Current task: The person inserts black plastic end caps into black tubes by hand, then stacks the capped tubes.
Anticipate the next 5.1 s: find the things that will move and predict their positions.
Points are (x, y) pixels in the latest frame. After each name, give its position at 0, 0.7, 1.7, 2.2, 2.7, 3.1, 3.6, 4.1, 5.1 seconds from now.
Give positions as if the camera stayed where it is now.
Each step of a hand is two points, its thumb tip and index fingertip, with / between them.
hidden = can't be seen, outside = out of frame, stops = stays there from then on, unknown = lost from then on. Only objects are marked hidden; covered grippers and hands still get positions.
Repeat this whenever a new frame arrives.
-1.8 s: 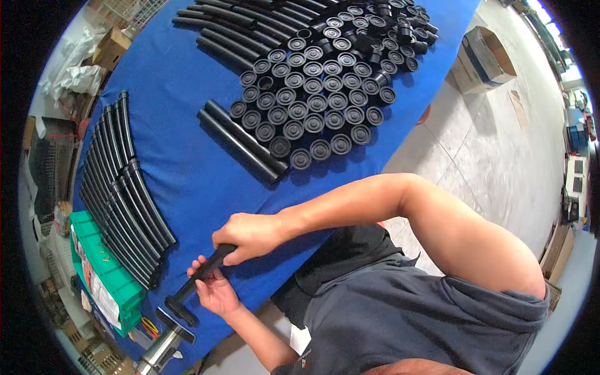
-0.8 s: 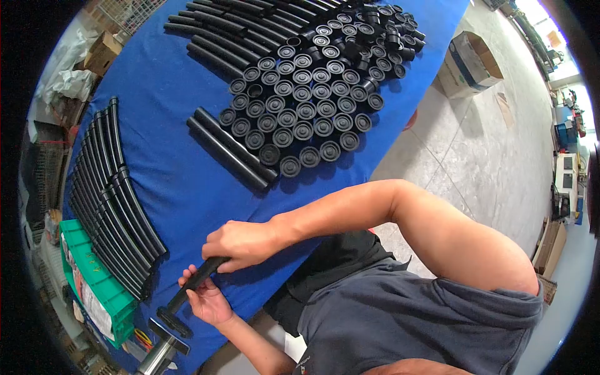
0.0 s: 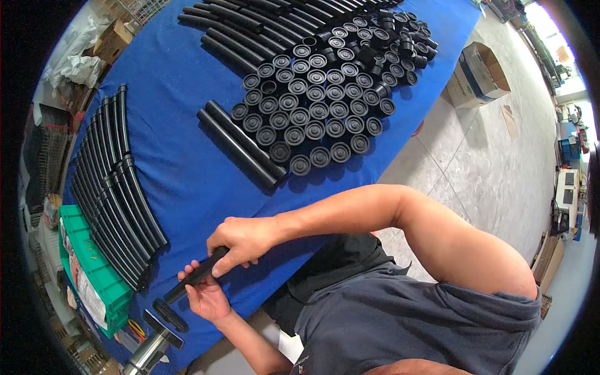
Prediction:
black tube with end cap: (199, 273) (198, 271) (198, 272) (193, 275) (194, 275) (192, 266) (207, 250) (204, 264) (202, 259)
left hand: (186, 288)/(181, 273) (185, 286)/(182, 270) (187, 286)/(181, 270) (189, 286)/(182, 271) (189, 284)/(182, 270) (167, 316)/(171, 287) (215, 279)/(199, 266) (133, 142)/(130, 123) (126, 124)/(127, 113)
right hand: (235, 275)/(224, 264) (225, 270)/(214, 252) (223, 269)/(213, 255) (224, 267)/(224, 258) (224, 265)/(212, 250) (205, 236)/(204, 223) (210, 233)/(202, 207) (225, 248)/(207, 225) (223, 244)/(207, 223)

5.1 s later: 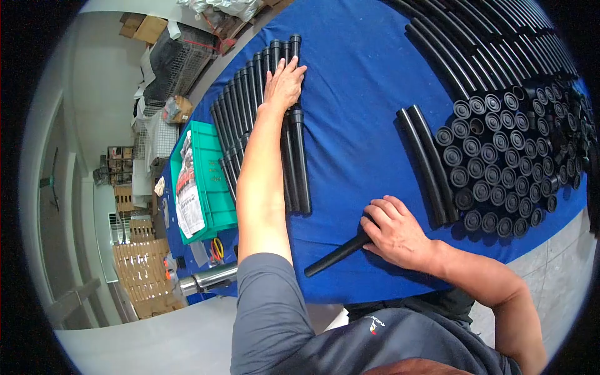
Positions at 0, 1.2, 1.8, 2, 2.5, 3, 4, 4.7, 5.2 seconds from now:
black tube with end cap: (294, 67) (294, 67) (294, 67) (294, 67) (294, 67) (294, 67) (311, 64) (301, 64) (299, 74)
left hand: (301, 77)/(304, 66) (303, 80)/(301, 67) (303, 78)/(298, 65) (318, 112)/(312, 96) (328, 212)/(323, 198) (279, 76)/(264, 72) (320, 70)/(314, 61) (307, 68)/(294, 49) (318, 177)/(310, 162)

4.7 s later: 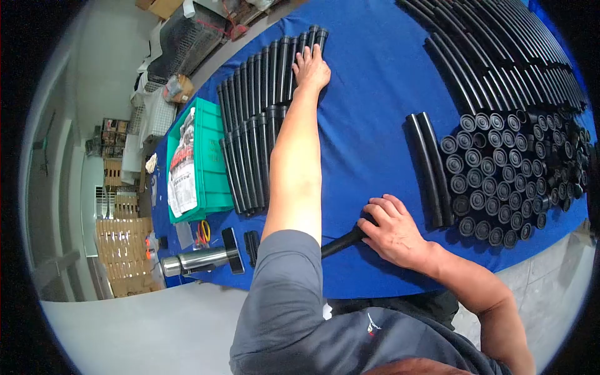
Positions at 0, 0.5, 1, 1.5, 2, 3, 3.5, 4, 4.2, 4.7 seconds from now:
black tube with end cap: (342, 243) (336, 248) (345, 238) (346, 231) (347, 230) (340, 236) stops
left hand: (323, 62)/(314, 43) (324, 167)/(319, 152) (348, 249)/(342, 233) (347, 240)/(341, 226) (354, 238)/(348, 219) (324, 76)/(314, 64) (328, 74)/(320, 60) (327, 84)/(315, 76) (323, 82)/(309, 71) (329, 77)/(329, 63)
right hand: (368, 235)/(366, 224) (369, 242)/(368, 229) (370, 236)/(364, 222) (372, 231)/(363, 206) stops

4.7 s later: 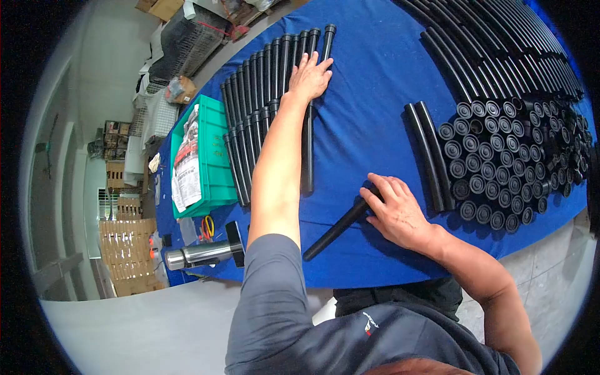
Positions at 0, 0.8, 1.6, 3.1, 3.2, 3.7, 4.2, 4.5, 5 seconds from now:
black tube with end cap: (343, 223) (342, 225) (323, 173) (333, 57) (332, 57) (319, 59) stops
black tube with end cap: (325, 56) (312, 59) stops
left hand: (329, 72)/(329, 58) (310, 82)/(304, 69) (321, 198)/(310, 184) (332, 50)/(321, 43) (350, 61)/(342, 53) (319, 58)/(318, 58) (328, 60)/(325, 59) (327, 61)/(324, 60) (335, 66)/(334, 59)
right hand: (374, 218)/(365, 190) (376, 216)/(366, 192) (375, 211)/(370, 176) (373, 217)/(364, 189) (373, 218)/(364, 190) stops

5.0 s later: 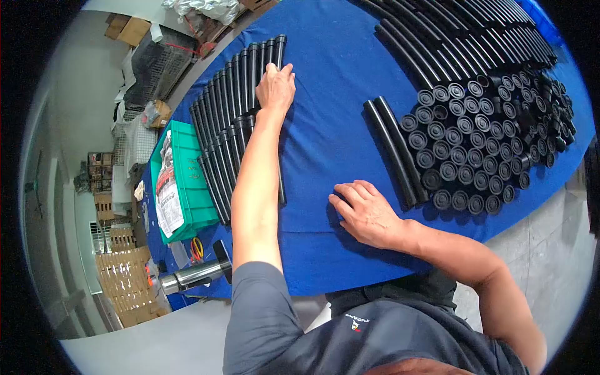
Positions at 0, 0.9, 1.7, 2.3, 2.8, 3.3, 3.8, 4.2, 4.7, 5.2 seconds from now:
black plastic tube: (393, 153) (393, 153) (329, 186) hidden hidden (296, 248) (297, 255) (291, 265) (316, 258) (291, 281)
black plastic end cap: (409, 123) (409, 123) (409, 123) (409, 123) (411, 118) (325, 171) (336, 177) (340, 174) (345, 179) (343, 186)
left hand: (291, 74)/(290, 68) (393, 158)/(391, 139) (343, 178)/(331, 152) (377, 167)/(385, 143) (409, 131)/(411, 119) (328, 180)/(316, 158) (323, 234)/(316, 218) (317, 250)/(310, 233) (322, 259)/(315, 232) (293, 292)/(280, 253)
right hand: (345, 218)/(334, 198) (344, 220)/(332, 203) (339, 262)/(362, 250) (339, 236)/(331, 211) (337, 234)/(329, 210) (361, 193)/(348, 181) (349, 202)/(324, 187) (348, 196)/(330, 182) (347, 194)/(340, 182) (342, 209)/(334, 185)

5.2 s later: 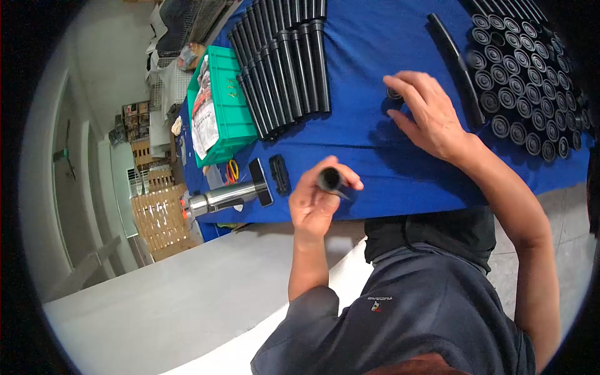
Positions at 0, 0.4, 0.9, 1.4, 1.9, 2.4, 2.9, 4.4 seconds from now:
black plastic tube: (330, 181) (352, 154) (361, 161) (367, 176) (355, 169) (359, 160) (373, 156) (351, 141)
black plastic end cap: (395, 95) (397, 92) (397, 92) (397, 92) (397, 92) (397, 92) (397, 92) (388, 80)
left hand: (331, 197)/(320, 148) (307, 165)/(313, 159) (371, 168)/(360, 147) (362, 197)/(356, 176) (360, 191)/(351, 163) (326, 167)/(338, 168) (365, 165)/(355, 148) (345, 145)/(341, 128)
right hand: (395, 114)/(387, 82) (383, 168)/(367, 148) (389, 169)/(367, 153) (393, 183)/(362, 172) (392, 186)/(362, 158) (386, 171)/(369, 148) (390, 176)/(366, 157) (398, 120)/(381, 97)

